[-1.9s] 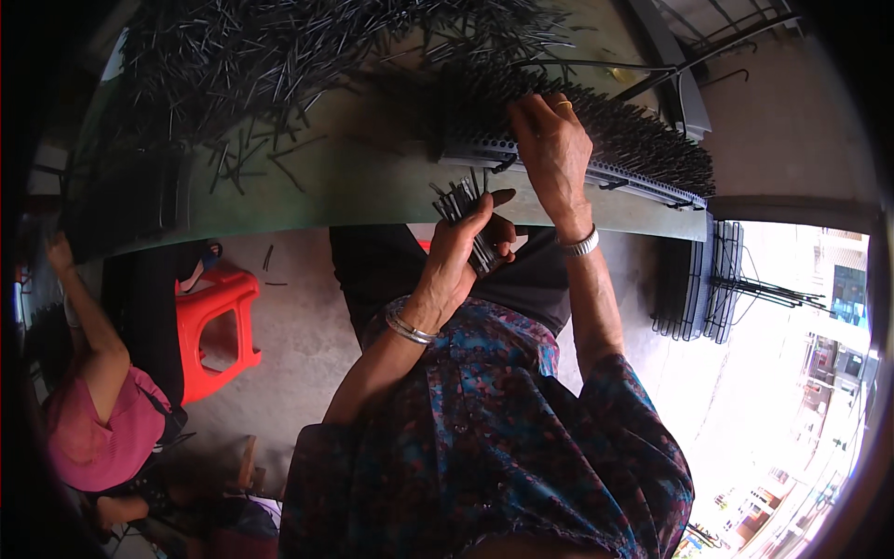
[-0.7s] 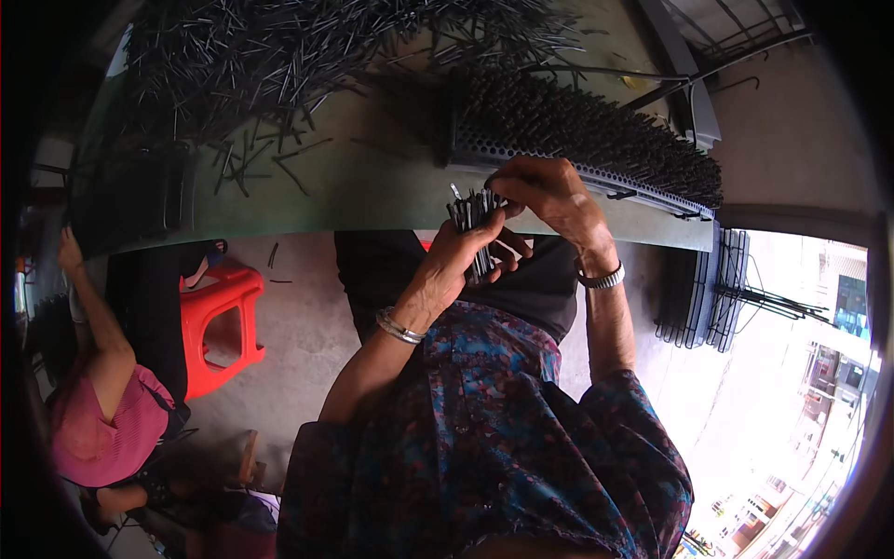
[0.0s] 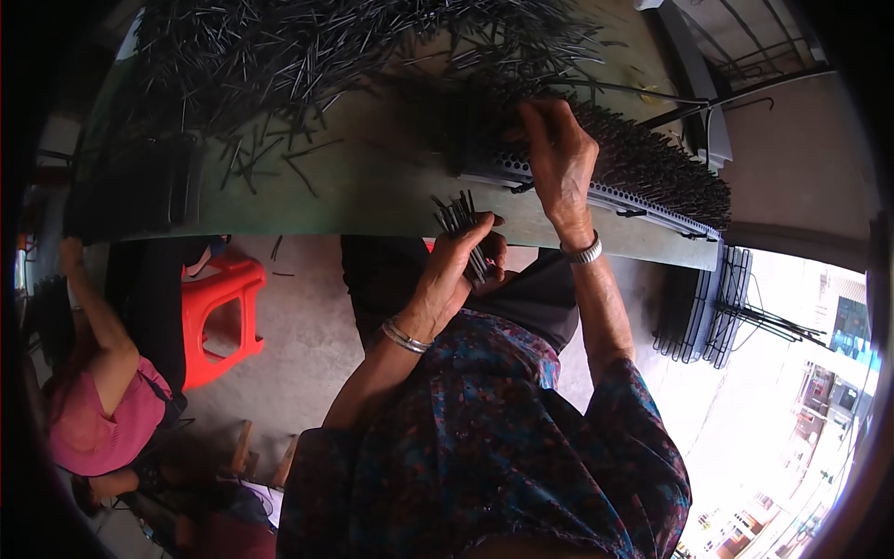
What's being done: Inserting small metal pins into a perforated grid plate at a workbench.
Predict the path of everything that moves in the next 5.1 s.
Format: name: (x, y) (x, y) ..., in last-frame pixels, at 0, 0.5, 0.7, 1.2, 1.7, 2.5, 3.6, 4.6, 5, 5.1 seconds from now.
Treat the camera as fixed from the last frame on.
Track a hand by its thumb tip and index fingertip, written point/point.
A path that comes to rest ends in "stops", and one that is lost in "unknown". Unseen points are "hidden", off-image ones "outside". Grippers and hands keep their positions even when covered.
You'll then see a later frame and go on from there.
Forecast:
right hand: (527, 111)/(529, 108) (509, 123)/(507, 115) (500, 125)/(497, 114) (504, 128)/(501, 114) (505, 135)/(502, 124) (490, 116)/(501, 114) (490, 208)/(484, 208) (542, 105)/(539, 97) (533, 107)/(524, 98) (534, 106)/(526, 96)

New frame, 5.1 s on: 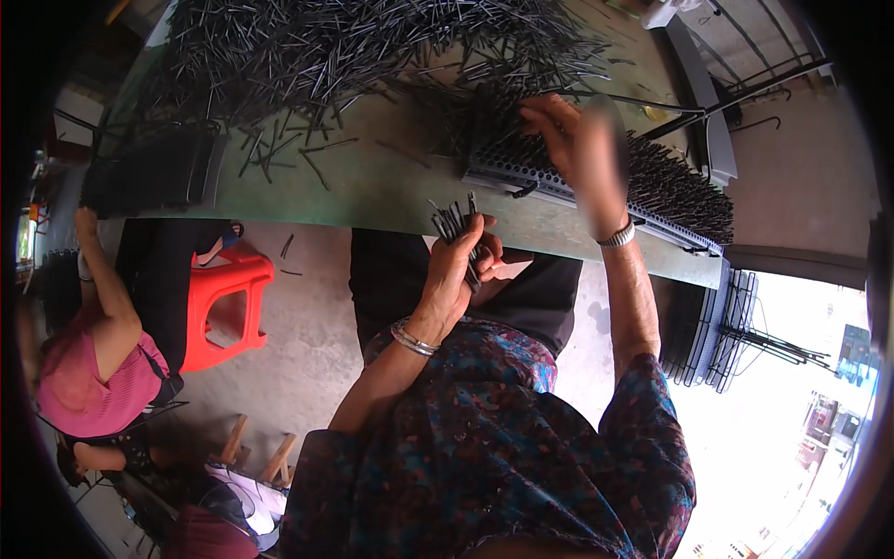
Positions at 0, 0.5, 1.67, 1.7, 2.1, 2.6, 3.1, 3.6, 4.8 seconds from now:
left hand: (477, 214)/(493, 222) (475, 214)/(491, 218) (482, 210)/(494, 216) (477, 210)/(490, 214) (477, 219)/(493, 214) (480, 214)/(495, 218) (481, 212)/(491, 215) (486, 215)/(497, 219) (496, 221)/(503, 226)
right hand: (535, 112)/(527, 103) (513, 134)/(508, 119) (524, 178)/(519, 174) (534, 165)/(531, 161) (530, 131)/(532, 123) (516, 139)/(516, 121) (529, 167)/(529, 164) (531, 134)/(534, 125) (502, 196)/(493, 196)

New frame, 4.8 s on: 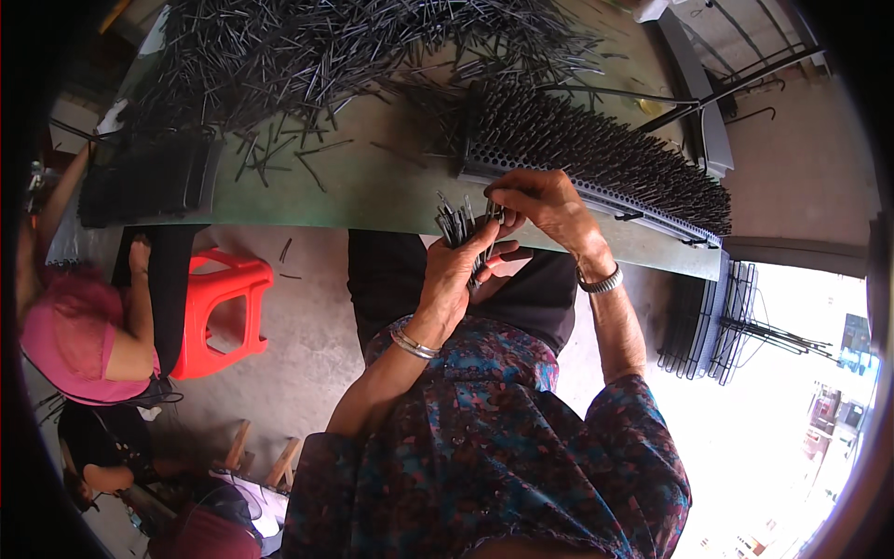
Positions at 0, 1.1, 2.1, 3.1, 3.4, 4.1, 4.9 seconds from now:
left hand: (493, 218)/(500, 223) (475, 219)/(491, 216) (471, 219)/(491, 224) (484, 218)/(501, 226) (495, 222)/(509, 233) (504, 223)/(513, 238) (475, 214)/(494, 230)
right hand: (498, 193)/(489, 193) (521, 120)/(520, 110) (501, 133)/(499, 120) (493, 198)/(491, 183) (501, 211)/(500, 209) (505, 216)/(505, 213) (554, 154)/(555, 149)

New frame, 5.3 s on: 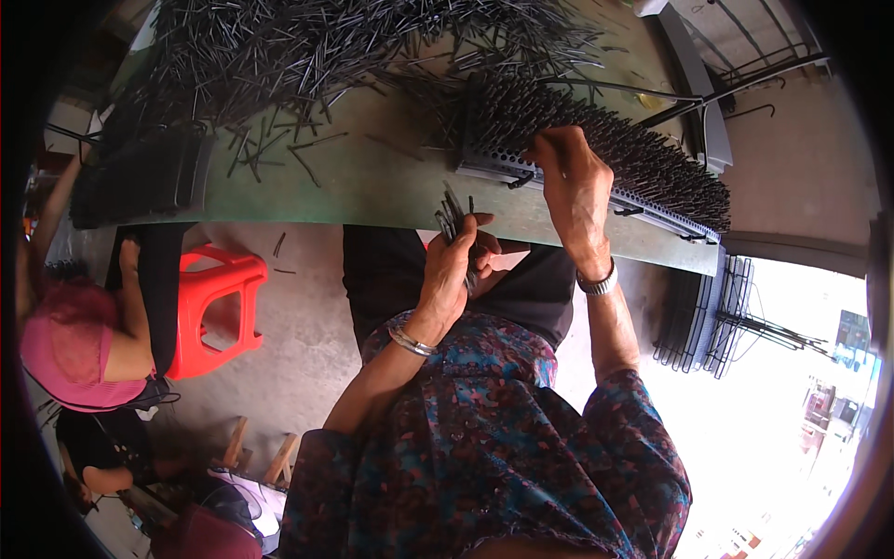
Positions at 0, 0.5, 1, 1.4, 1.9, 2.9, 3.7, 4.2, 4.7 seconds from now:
bundle of dark metal pins: (455, 225) (454, 227) (463, 233) (470, 234) (474, 238) (461, 227) (463, 230) (445, 231) (447, 239)
left hand: (470, 213)/(492, 221) (468, 213)/(489, 218) (478, 218)/(499, 221) (488, 219)/(507, 224) (496, 225)/(511, 234) (478, 216)/(496, 223) (485, 216)/(504, 224) (463, 216)/(482, 217) (456, 219)/(474, 221)
right hand: (544, 141)/(546, 136) (526, 134)/(527, 124) (517, 137)/(518, 118) (498, 205)/(494, 193) (514, 194)/(509, 192) (510, 134)/(510, 125) (494, 197)/(490, 189) (526, 129)/(526, 122) (514, 121)/(516, 112)

